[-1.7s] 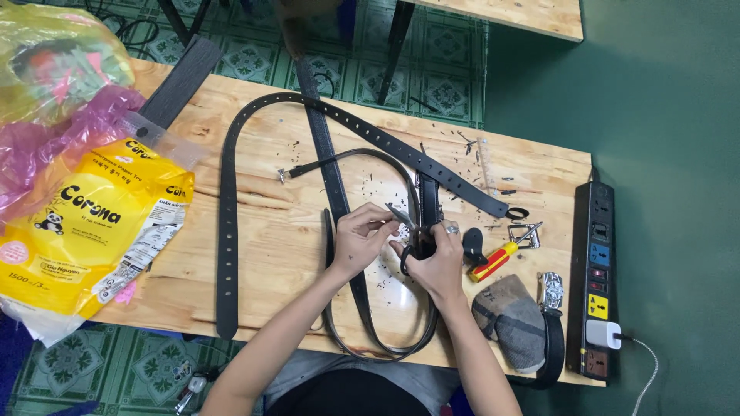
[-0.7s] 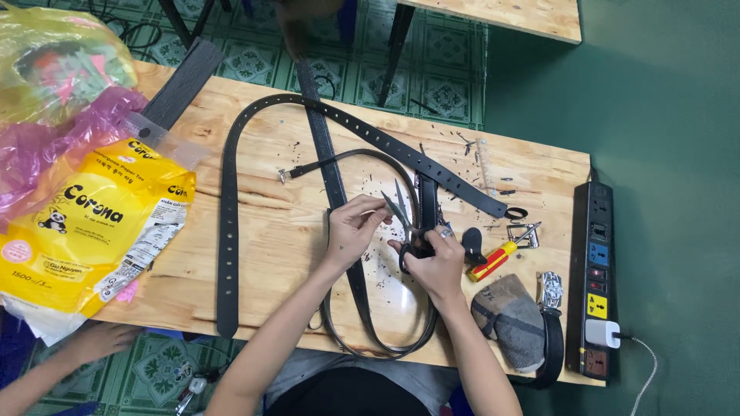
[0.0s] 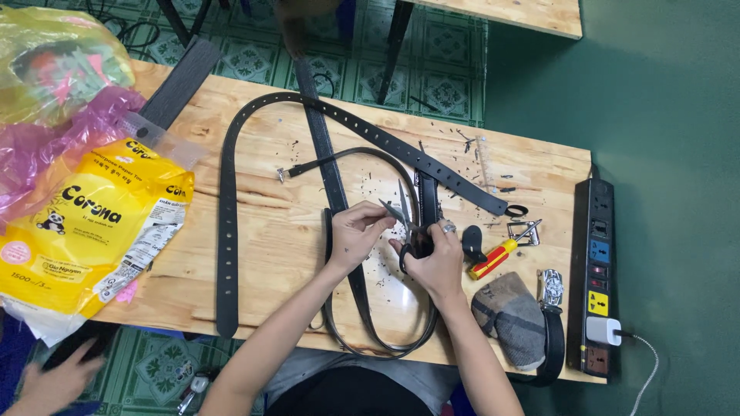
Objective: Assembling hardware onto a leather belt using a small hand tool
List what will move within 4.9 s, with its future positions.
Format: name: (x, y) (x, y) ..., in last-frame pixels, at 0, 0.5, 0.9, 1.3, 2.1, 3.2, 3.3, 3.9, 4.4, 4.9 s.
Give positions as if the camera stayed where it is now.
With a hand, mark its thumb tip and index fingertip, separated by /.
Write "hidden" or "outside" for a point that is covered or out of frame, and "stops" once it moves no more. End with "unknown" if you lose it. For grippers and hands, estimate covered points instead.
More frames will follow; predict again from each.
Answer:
black-handled scissors: (410, 226) (412, 228) (414, 226) (441, 225) (431, 227) (423, 233) (422, 231) (416, 248) (404, 251) (402, 252)
small translucent plastic piece: (392, 213) (391, 214) (388, 208) (382, 201) hidden hidden hidden (374, 190) stops
left hand: (394, 219)/(389, 208) (396, 219)/(391, 210) (391, 212)/(387, 201) (384, 205)/(380, 195) (386, 184)/(391, 177) (382, 193)/(383, 178) (381, 194)/(384, 181) (369, 194)/(370, 190) (368, 203)/(367, 188) (365, 202)/(364, 199)
right hand: (396, 243)/(424, 243) (395, 245)/(424, 245) (396, 242)/(423, 243) (421, 225)/(442, 233) (416, 230)/(433, 238) (415, 234)/(429, 242) (414, 235)/(429, 240) (396, 261)/(419, 264) (393, 278)/(408, 280) (391, 280)/(410, 281)

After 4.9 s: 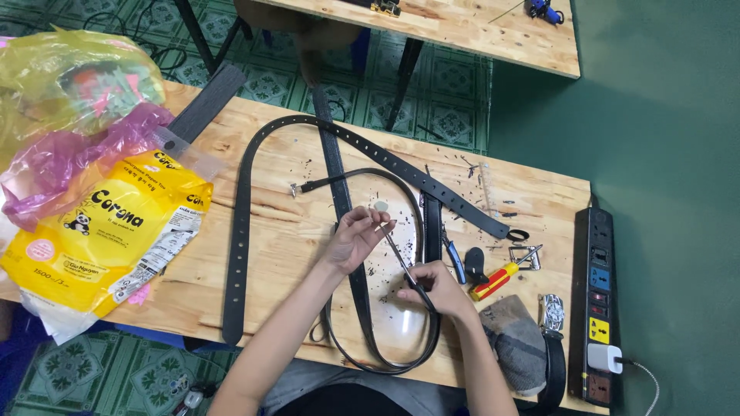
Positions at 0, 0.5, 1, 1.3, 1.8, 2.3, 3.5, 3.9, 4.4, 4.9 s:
left hand: (372, 219)/(371, 215) (377, 226)/(377, 208) (379, 230)/(377, 205) (379, 232)/(379, 205) (380, 233)/(379, 205) (380, 233)/(378, 207) (380, 223)/(380, 203) stops

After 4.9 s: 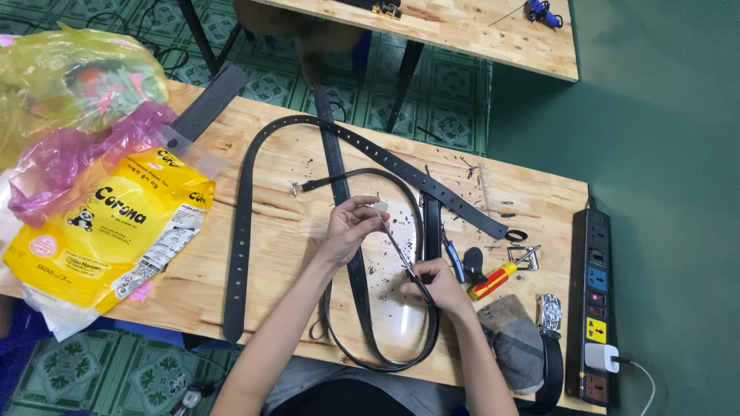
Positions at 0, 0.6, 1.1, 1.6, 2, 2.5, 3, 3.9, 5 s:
black-handled scissors: (407, 265) (406, 263) (407, 264) (408, 265) (406, 264) (413, 256) (419, 250) stops
left hand: (380, 220)/(379, 199) (381, 219)/(380, 198) (382, 219)/(380, 196) (381, 218)/(380, 195) (378, 208)/(377, 199) (373, 205)/(371, 193) (382, 214)/(376, 208) (388, 218)/(383, 211) (392, 217)/(381, 216)
right hand: (397, 289)/(417, 291) (393, 288)/(415, 292) (396, 288)/(419, 291) (393, 287)/(416, 289) (392, 285)/(415, 289) (394, 278)/(417, 284) (412, 259)/(428, 267) (427, 260)/(433, 260) (427, 260)/(434, 259)

